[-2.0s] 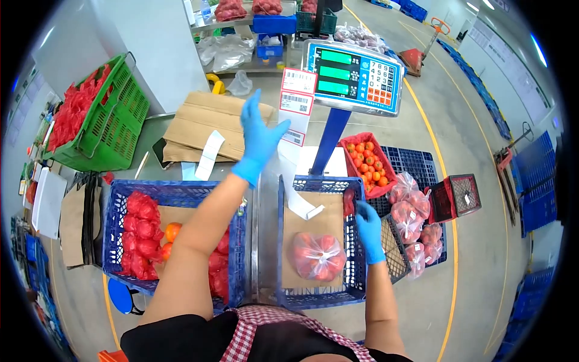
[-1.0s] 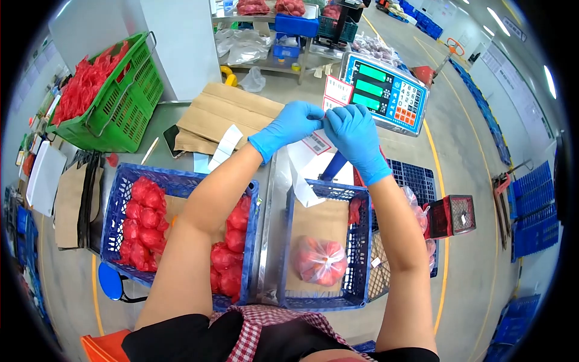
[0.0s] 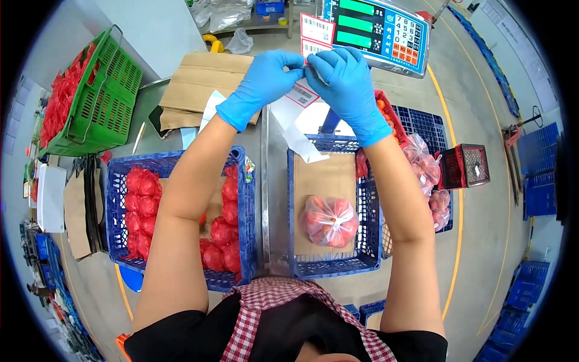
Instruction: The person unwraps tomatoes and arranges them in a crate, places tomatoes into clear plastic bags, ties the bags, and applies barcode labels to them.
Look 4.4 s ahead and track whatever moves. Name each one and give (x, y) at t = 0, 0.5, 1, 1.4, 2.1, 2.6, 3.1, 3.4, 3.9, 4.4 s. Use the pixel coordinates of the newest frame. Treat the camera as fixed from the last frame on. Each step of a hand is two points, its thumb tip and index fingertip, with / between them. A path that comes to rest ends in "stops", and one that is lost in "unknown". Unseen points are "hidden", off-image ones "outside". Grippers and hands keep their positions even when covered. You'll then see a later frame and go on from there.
red-bordered barcode label: (315, 52) (324, 54) (353, 167) hidden hidden hidden hidden hidden hidden hidden
tied clear bag of tomatoes: (329, 221) (329, 221) (329, 221) (329, 221) (328, 222) (343, 231) (433, 236) (436, 217) (433, 209) (433, 209)
left hand: (302, 72)/(306, 65) (306, 73)/(306, 67) (264, 143)/(258, 139) (262, 141)/(255, 138) (260, 139)/(253, 137) (259, 139)/(252, 136) (243, 135)/(235, 131) (221, 131)/(205, 128) (190, 135)/(186, 134) (239, 128)/(236, 122)
right hand: (309, 69)/(316, 64) (350, 50)/(345, 49) (359, 168)/(360, 168) (333, 186)/(331, 184) (351, 221)/(348, 223) (381, 234)/(377, 236) (475, 224)/(474, 227) (450, 218)/(448, 219) (392, 262)/(391, 263) (408, 261)/(405, 260)

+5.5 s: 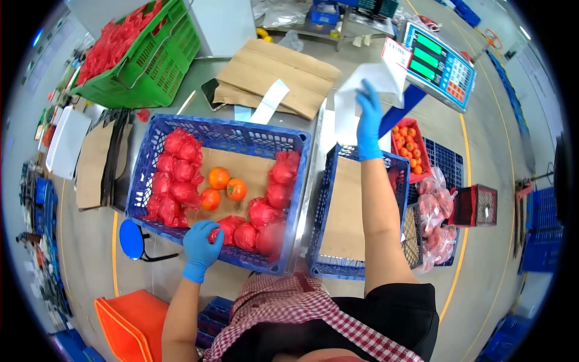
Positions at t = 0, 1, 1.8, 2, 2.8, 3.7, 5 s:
long white label backing strip: (362, 80) (374, 93) stops
bunch of red plastic wrappers: (176, 176) (175, 181) (179, 185) (174, 192) (178, 198) (165, 201) (149, 193)
bunch of red plastic wrappers: (267, 210) (267, 210) (229, 182) (280, 176) (283, 175) (282, 203) (275, 217)
large red tomato: hidden hidden hidden hidden hidden (183, 189) (175, 178)
red tomato: hidden hidden (205, 199) (203, 186) stops
red tomato: hidden hidden hidden hidden (264, 165) (244, 163) (244, 163)
left hand: (222, 232)/(217, 227) (198, 198)/(196, 185) (183, 182)/(176, 162) (183, 189)/(188, 178) (186, 191)/(186, 181) (174, 205)/(173, 201) (159, 195)/(156, 188)
right hand: (358, 97)/(364, 81) (223, 178)/(222, 167) (218, 163)/(219, 162) (252, 159)/(261, 152) (265, 171)/(266, 168) (262, 188)/(261, 181) (243, 184)/(250, 176)

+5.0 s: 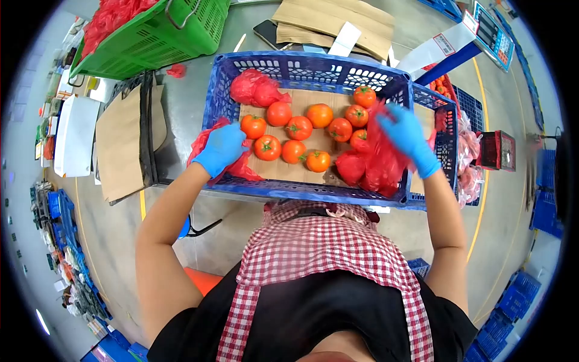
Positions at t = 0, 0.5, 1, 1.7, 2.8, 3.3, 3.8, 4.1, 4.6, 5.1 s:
bunch of red plastic wrappers: (222, 150) (218, 127) (239, 100) (234, 102) (129, 232) (133, 198) (136, 87) outside (141, 1) hidden
bunch of red plastic wrappers: (385, 152) (374, 158) (408, 128) (372, 146) (42, 174) hidden hidden hidden hidden hidden
red tomato: hidden hidden (336, 164) (330, 169) (18, 155) hidden hidden hidden hidden hidden
red tomato: (245, 88) (245, 88) (256, 89) (274, 91) hidden hidden hidden (247, 88) stops
small red tomato: (265, 93) (265, 93) (269, 93) hidden hidden hidden (276, 99) stops
left hand: (246, 147)/(240, 140) (241, 106)/(234, 89) (256, 100)/(266, 83) (237, 86)/(234, 74) (127, 248)/(125, 244) (120, 200)/(119, 189) (112, 71)/(119, 54) outside outside (202, 155)/(194, 138)
right hand: (379, 118)/(382, 109) (344, 168)/(341, 165) (415, 104)/(415, 98) (340, 179)/(326, 161) (31, 146)/(35, 155) (93, 169)/(92, 160) (106, 60)/(111, 35) (266, 20)/(269, 7) (320, 133)/(321, 118) (361, 138)/(363, 122)

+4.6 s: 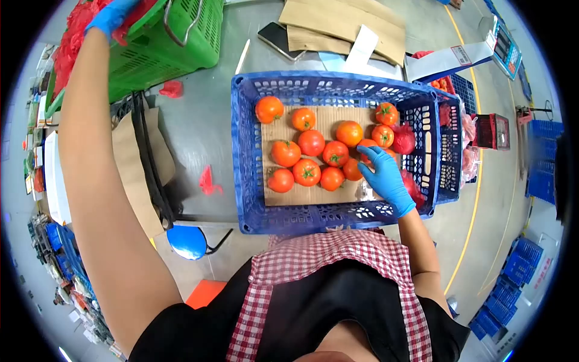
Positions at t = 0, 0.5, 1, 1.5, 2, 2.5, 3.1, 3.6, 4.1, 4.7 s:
large red tomato: (286, 153) (286, 153) (286, 153) (286, 153) (313, 161) (300, 175) (288, 186) (309, 196) (311, 200) (300, 199)
left hand: outside (223, 184)/(212, 167) unknown
right hand: (362, 165)/(361, 149) (398, 167)/(400, 152) (400, 168)/(403, 154) (397, 191)/(398, 182) stops

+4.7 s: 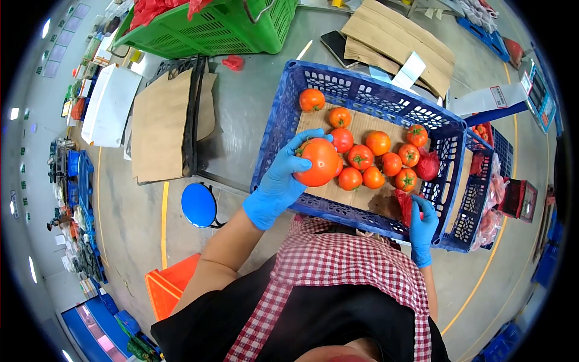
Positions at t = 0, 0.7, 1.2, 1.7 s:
large red tomato: (315, 162) (317, 169) (277, 153) (107, 111)
left hand: (308, 162)/(319, 133) (319, 189)/(322, 138) (259, 149)/(280, 125) (103, 124)/(113, 111)

